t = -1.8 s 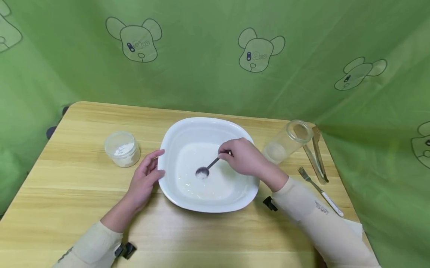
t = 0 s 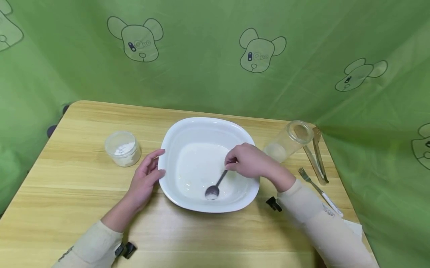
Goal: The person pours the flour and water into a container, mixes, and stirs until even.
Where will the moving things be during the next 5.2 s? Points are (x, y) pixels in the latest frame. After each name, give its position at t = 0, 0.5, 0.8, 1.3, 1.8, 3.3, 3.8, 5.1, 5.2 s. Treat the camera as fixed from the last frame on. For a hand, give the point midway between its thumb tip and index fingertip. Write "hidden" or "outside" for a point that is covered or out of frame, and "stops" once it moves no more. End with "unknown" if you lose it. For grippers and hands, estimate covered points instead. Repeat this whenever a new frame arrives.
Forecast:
metal spoon: (220, 179) (230, 163) (237, 156) (233, 154) (222, 157) (208, 177) (204, 171) (222, 170) (216, 166)
right hand: (238, 167) (246, 154) (250, 150) (248, 148) (238, 153) (234, 167) (227, 164) (242, 162) (237, 160)

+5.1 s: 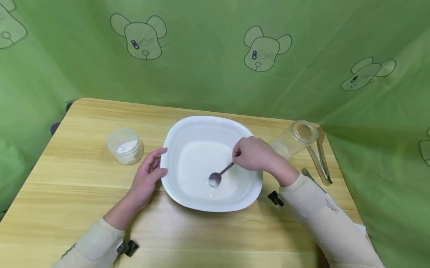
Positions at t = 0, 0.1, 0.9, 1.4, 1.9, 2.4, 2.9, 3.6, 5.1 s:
metal spoon: (225, 170) (218, 165) (200, 177) (199, 174) (197, 169) (198, 173) (205, 169) (219, 162) (235, 170)
right hand: (245, 162) (240, 160) (220, 175) (220, 172) (218, 164) (218, 165) (225, 163) (237, 158) (247, 158)

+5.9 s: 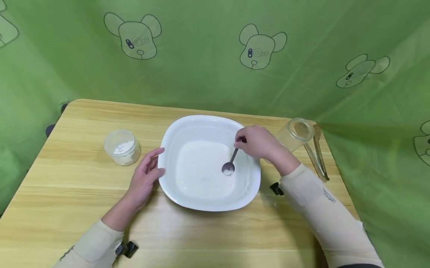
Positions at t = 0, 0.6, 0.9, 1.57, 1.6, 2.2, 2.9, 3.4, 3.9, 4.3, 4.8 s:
metal spoon: (233, 157) (233, 154) (234, 160) (239, 151) (239, 151) (244, 152) (240, 148) (241, 159) (230, 165) (225, 157) (226, 167)
right hand: (245, 145) (248, 147) (254, 156) (259, 148) (260, 148) (262, 148) (258, 145) (257, 149) (250, 151) (248, 152) (249, 158)

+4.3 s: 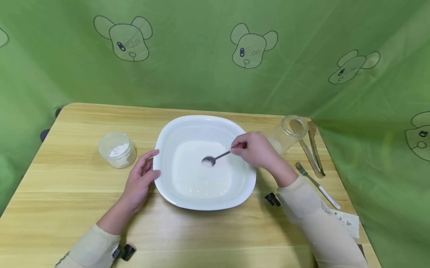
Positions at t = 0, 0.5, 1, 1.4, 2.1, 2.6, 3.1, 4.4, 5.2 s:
metal spoon: (220, 156) (221, 167) (227, 168) (230, 172) (230, 172) (235, 171) (233, 168) (214, 161) (227, 155)
right hand: (243, 151) (244, 156) (248, 155) (250, 159) (248, 158) (250, 158) (249, 155) (236, 147) (247, 148)

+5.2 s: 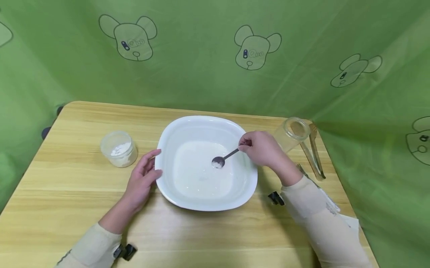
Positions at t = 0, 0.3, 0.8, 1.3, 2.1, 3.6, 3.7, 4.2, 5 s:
metal spoon: (228, 156) (215, 157) (214, 143) (207, 151) (214, 168) (229, 164) (229, 165) (231, 162) (232, 156)
right hand: (248, 149) (238, 150) (234, 141) (228, 150) (238, 165) (253, 157) (254, 157) (254, 155) (257, 150)

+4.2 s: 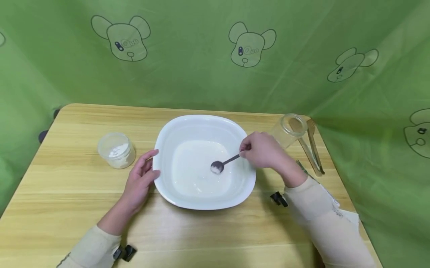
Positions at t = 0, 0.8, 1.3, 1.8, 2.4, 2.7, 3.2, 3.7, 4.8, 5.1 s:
metal spoon: (228, 161) (230, 155) (224, 153) (230, 151) (233, 152) (225, 155) (220, 161) (215, 167) (197, 166) (190, 172)
right hand: (251, 153) (255, 148) (248, 148) (253, 145) (256, 147) (250, 149) (246, 152) (238, 158) (220, 158) (215, 163)

